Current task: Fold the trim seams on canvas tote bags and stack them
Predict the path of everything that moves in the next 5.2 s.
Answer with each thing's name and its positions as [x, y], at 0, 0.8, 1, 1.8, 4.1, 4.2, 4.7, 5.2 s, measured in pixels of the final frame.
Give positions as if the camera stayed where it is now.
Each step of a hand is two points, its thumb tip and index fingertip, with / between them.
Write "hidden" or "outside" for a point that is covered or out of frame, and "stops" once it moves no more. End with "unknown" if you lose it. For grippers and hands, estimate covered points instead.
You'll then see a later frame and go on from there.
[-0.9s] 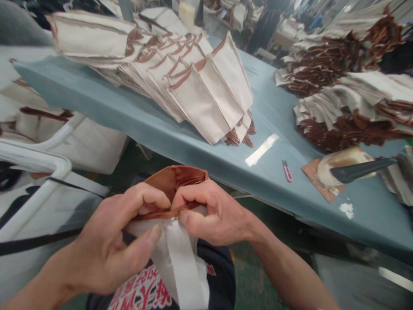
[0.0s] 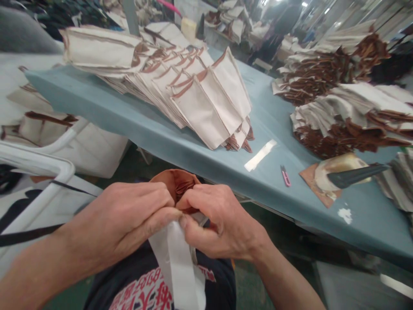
cream canvas tote bag with brown lining: [177, 228] [178, 234] [176, 235] [172, 235] [165, 217] [152, 222] [148, 229] [200, 216]
right hand: [188, 219]/[184, 228] [189, 223]/[198, 234] [189, 227]/[197, 237] [172, 229]/[195, 245] [180, 258]/[199, 272] [162, 284]/[184, 287] [173, 239]/[186, 210] [219, 220]/[234, 231]

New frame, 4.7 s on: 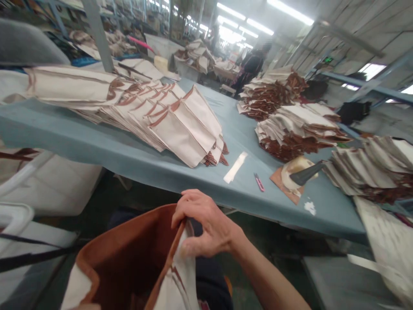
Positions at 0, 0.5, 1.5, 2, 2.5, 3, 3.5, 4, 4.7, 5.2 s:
cream canvas tote bag with brown lining: [132, 267] [188, 239] [195, 259] [183, 237] [194, 232] [203, 227] [207, 218] stops
right hand: [161, 269]/[172, 235] [200, 238]/[213, 245] [176, 234]/[191, 232] [171, 229]/[179, 217] [225, 179]/[228, 176] [224, 178]/[227, 180] [229, 176]/[230, 182] [235, 171]/[234, 177] [229, 176]/[231, 184] [238, 170]/[237, 176]

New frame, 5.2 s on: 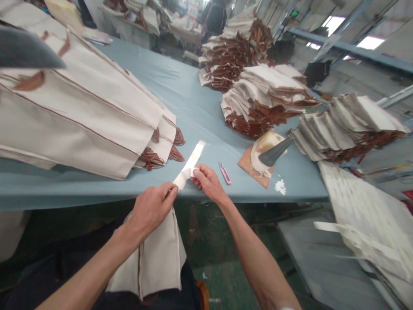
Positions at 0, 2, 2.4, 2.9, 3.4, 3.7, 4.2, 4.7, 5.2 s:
cream canvas tote bag with brown lining: [152, 260] [152, 260] [152, 260] [152, 260] [152, 260] [152, 260] outside outside outside
white fabric strip: [190, 165] [66, 162] outside outside hidden hidden outside hidden hidden
right hand: [191, 170]/[192, 177] [63, 133]/[104, 163] outside [124, 299]/outside outside unknown

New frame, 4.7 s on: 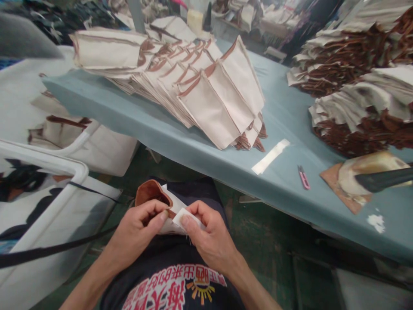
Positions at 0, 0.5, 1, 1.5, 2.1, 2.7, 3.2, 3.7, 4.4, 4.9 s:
cream canvas tote bag with brown lining: [166, 211] [175, 220] [180, 226] [173, 215] [178, 219] [178, 231] [175, 226] [171, 231] [186, 242] [185, 245]
white fabric strip: [185, 220] [192, 211] [196, 212] [188, 206] [188, 217] [182, 225] [182, 233] [187, 242] [201, 276] [184, 264]
left hand: [167, 212]/[165, 224] [182, 205]/[183, 217] [184, 206]/[187, 215] [176, 196]/[181, 211] [180, 211]/[178, 224] [173, 210]/[175, 219] [167, 215]/[170, 227] [166, 213]/[169, 226] [181, 223]/[180, 235] [165, 213]/[167, 222]
right hand: [178, 217]/[183, 225] [187, 208]/[193, 218] [190, 207]/[199, 218] [183, 204]/[192, 211] [180, 209]/[194, 218] [175, 211]/[191, 218] [160, 220]/[182, 216] [169, 210]/[177, 211] [187, 226]/[200, 223] [177, 219]/[195, 218]

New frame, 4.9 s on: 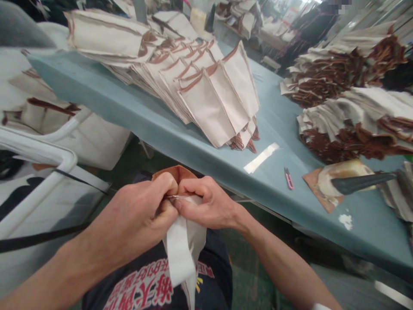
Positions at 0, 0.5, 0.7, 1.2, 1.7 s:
cream canvas tote bag with brown lining: [184, 226] [184, 220] [187, 222] stops
white fabric strip: [179, 248] [194, 249] [195, 258] [205, 258] [202, 261]
left hand: [162, 201]/[164, 210] [170, 200]/[184, 211] [171, 209]/[184, 218] [173, 212]/[182, 215] [181, 214]/[182, 226]
right hand: [174, 207]/[191, 207] [177, 216]/[195, 212] [187, 216]/[192, 216] [206, 219]/[204, 222] [204, 222]/[203, 227]

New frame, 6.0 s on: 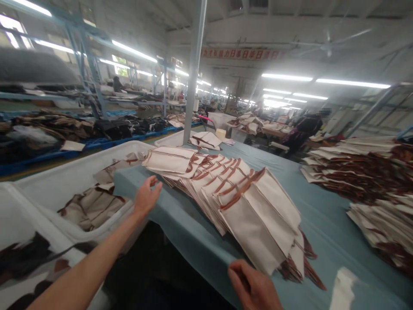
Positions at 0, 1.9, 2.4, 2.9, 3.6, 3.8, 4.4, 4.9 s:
cream canvas tote bag with brown trim: [261, 220] outside outside outside outside outside outside outside
left hand: [162, 181]/[157, 176] [239, 201]/[235, 189] [275, 283]/[272, 270] unknown
right hand: [227, 266]/[227, 275] outside outside outside unknown

